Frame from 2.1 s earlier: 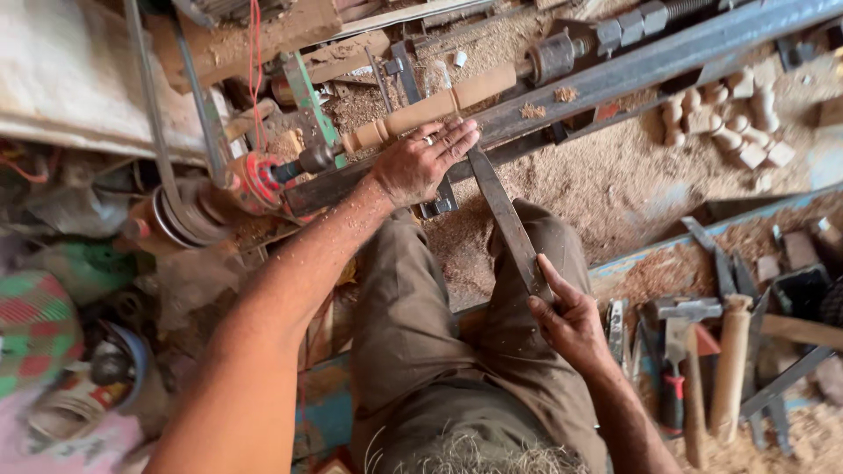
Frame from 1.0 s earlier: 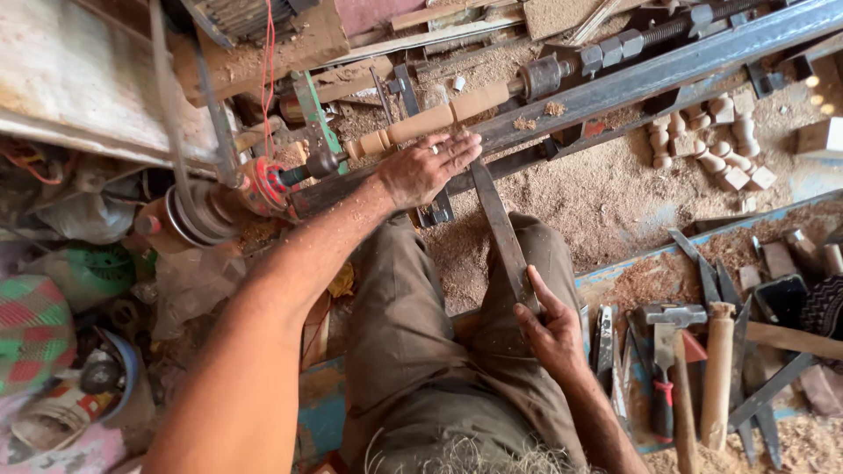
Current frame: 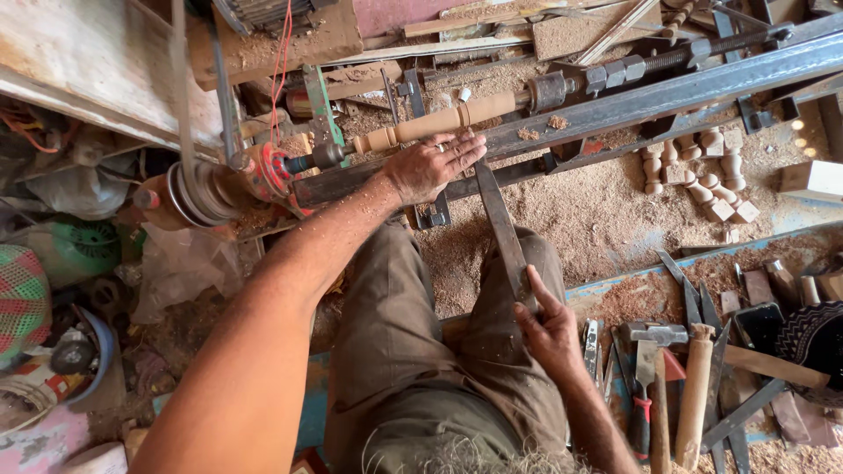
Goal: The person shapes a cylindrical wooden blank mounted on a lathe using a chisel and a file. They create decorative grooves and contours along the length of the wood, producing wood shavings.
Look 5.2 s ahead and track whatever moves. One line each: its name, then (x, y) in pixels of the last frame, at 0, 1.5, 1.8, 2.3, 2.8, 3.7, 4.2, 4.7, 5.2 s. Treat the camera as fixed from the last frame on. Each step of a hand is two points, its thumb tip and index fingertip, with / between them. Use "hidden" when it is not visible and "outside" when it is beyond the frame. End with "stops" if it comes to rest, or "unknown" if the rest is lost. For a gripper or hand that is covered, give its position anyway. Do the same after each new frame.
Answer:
long flat metal chisel: (502, 229) (523, 216) (535, 208) (519, 212) (536, 204) (535, 209) (515, 215) (507, 217) (493, 219)
left hand: (448, 164)/(483, 148) (463, 153)/(505, 135) (470, 151)/(507, 131) (468, 155)/(510, 136) (474, 142)/(510, 128) (471, 152)/(503, 132) (462, 154)/(497, 138) (438, 160)/(477, 142) (429, 160)/(470, 136)
right hand: (515, 308)/(532, 267) (540, 300)/(556, 261) (559, 290)/(572, 252) (522, 300)/(545, 263) (563, 287)/(575, 248) (570, 290)/(578, 251) (535, 301)/(550, 264) (535, 297)/(543, 258) (513, 301)/(524, 261)

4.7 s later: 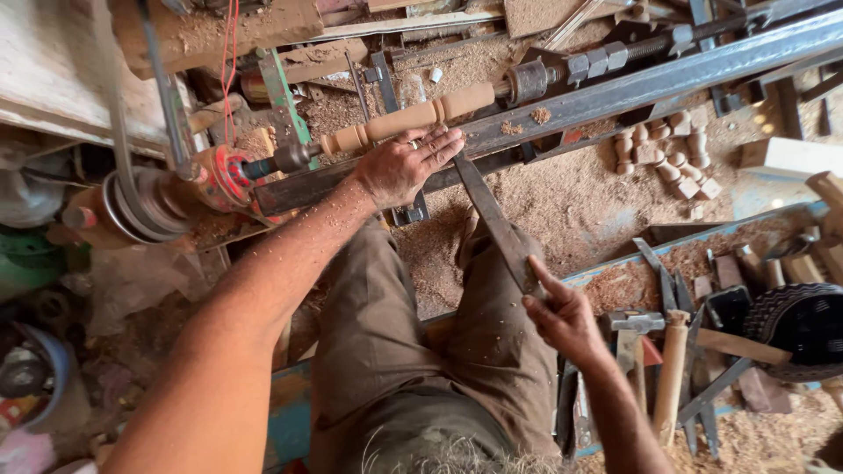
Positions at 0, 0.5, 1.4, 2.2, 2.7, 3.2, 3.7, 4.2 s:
long flat metal chisel: (495, 221) (481, 224) (469, 231) (480, 221) (461, 233) (459, 241) (477, 230) (510, 214)
left hand: (420, 162)/(460, 143) (411, 164)/(454, 138) (420, 160)/(452, 140) (417, 162)/(443, 142) (418, 171)/(435, 146) (429, 169)/(441, 149) (424, 165)/(444, 149) (438, 165)/(460, 138)
right hand: (526, 303)/(532, 261) (505, 308)/(514, 265) (481, 314)/(498, 272) (509, 302)/(516, 259) (478, 317)/(491, 275) (473, 321)/(490, 278) (498, 314)/(510, 271) (555, 288)/(554, 246)

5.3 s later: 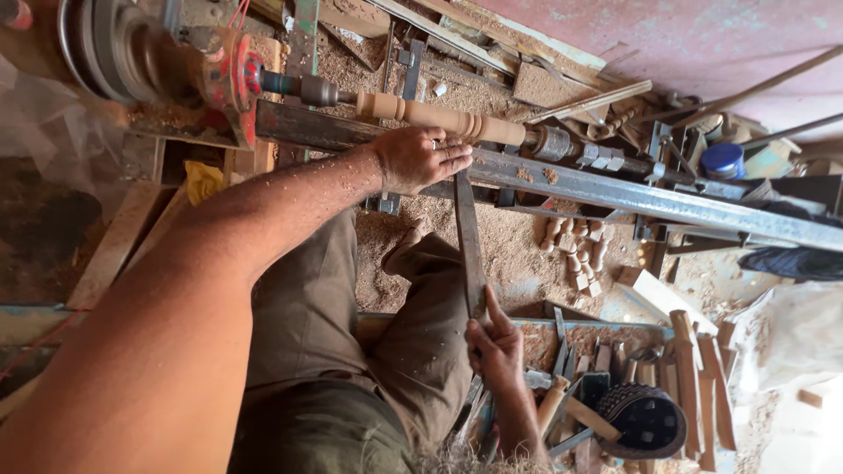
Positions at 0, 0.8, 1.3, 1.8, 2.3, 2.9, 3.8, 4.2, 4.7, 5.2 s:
long flat metal chisel: (469, 240) (440, 250) (426, 252) (462, 245) (482, 239) (427, 244) (469, 237) (422, 251) (475, 238) (453, 242)
left hand: (440, 166)/(466, 153) (442, 166)/(463, 156) (389, 203)/(457, 167) (420, 167)/(461, 161) (406, 172)/(451, 160) (399, 175)/(452, 160) (422, 163)/(450, 151) (413, 165)/(449, 160) (417, 158)/(452, 161) (413, 157)/(446, 158)
right hand: (470, 322)/(487, 286) (416, 326)/(444, 292) (392, 327)/(425, 295) (460, 325)/(476, 288) (506, 311)/(509, 273) (396, 326)/(427, 292) (489, 317)/(495, 283) (395, 329)/(425, 296) (493, 312)/(495, 276) (457, 325)/(471, 288)

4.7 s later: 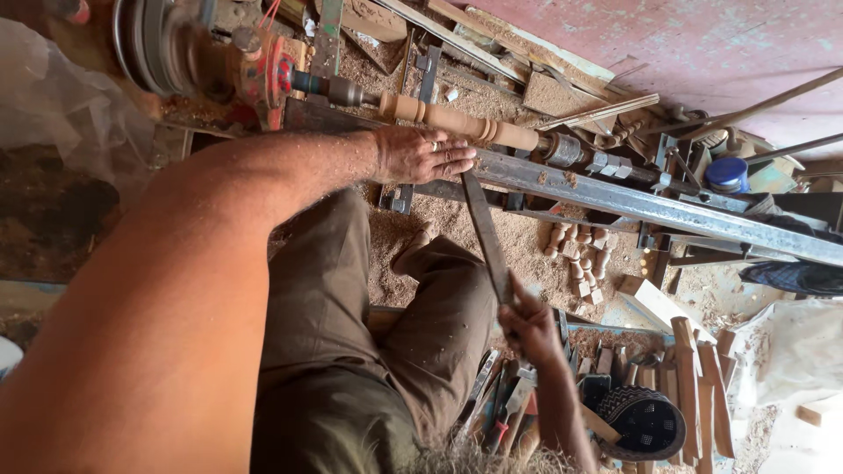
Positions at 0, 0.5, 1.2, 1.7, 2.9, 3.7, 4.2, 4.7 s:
long flat metal chisel: (487, 234) (466, 238) (475, 238) (455, 237) (441, 232) (434, 248) (429, 238) (451, 233)
left hand: (436, 157)/(469, 161) (432, 157)/(463, 159) (431, 161)/(466, 158) (431, 151)/(466, 153) (421, 148)/(452, 151) (380, 200)/(447, 171) (414, 153)/(453, 161) (419, 157)/(451, 156)
right hand: (501, 305)/(504, 271) (467, 316)/(481, 282) (486, 314)/(495, 278) (444, 319)/(463, 286) (427, 315)/(451, 284) (415, 324)/(442, 293) (404, 310)/(433, 280) (452, 307)/(470, 274)

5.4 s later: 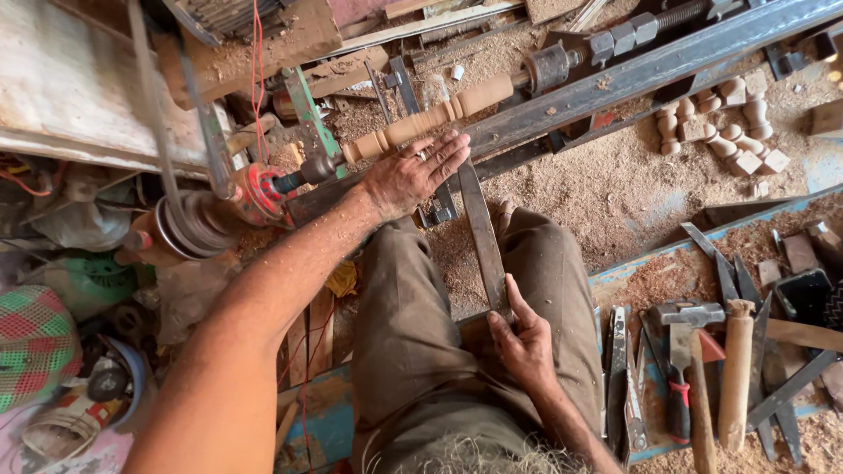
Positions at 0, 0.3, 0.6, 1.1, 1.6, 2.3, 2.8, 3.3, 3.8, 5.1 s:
long flat metal chisel: (482, 233) (479, 230) (476, 229) (492, 234) (496, 228) (541, 207) (502, 230) (517, 216) (544, 199) (522, 212)
left hand: (426, 162)/(466, 149) (432, 166)/(464, 147) (432, 165)/(463, 146) (434, 168)/(471, 154) (439, 163)/(476, 149) (456, 162)/(485, 141) (454, 163)/(486, 138) (463, 149)/(490, 129) stops
right hand: (492, 316)/(509, 276) (485, 316)/(505, 276) (482, 315)/(502, 275) (507, 319)/(524, 277) (514, 313)/(530, 273) (598, 283)/(593, 242) (509, 317)/(527, 273) (541, 305)/(551, 259) (605, 272)/(596, 231) (557, 298)/(564, 253)

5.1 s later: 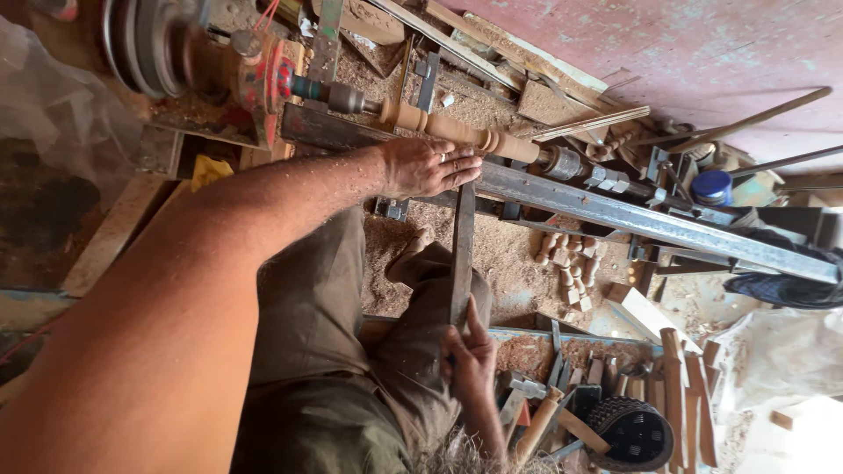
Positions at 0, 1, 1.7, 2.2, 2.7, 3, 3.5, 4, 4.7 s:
long flat metal chisel: (462, 249) (453, 259) (461, 258) (479, 252) (498, 274) (491, 267) (505, 261) (509, 258) (486, 264)
left hand: (447, 170)/(478, 168) (436, 177)/(473, 182) (438, 178)/(471, 177) (442, 182)/(473, 175) (476, 190)/(508, 203) (476, 185)/(506, 191) (471, 178)/(501, 186) (470, 174)/(501, 183) (468, 182)/(494, 188)
right hand: (448, 331)/(470, 298) (436, 334)/(458, 300) (454, 336)/(471, 301) (494, 327)/(503, 292) (492, 349)/(510, 316) (478, 341)/(498, 311) (508, 335)/(516, 304) (518, 330)/(526, 297) (476, 340)/(494, 308)

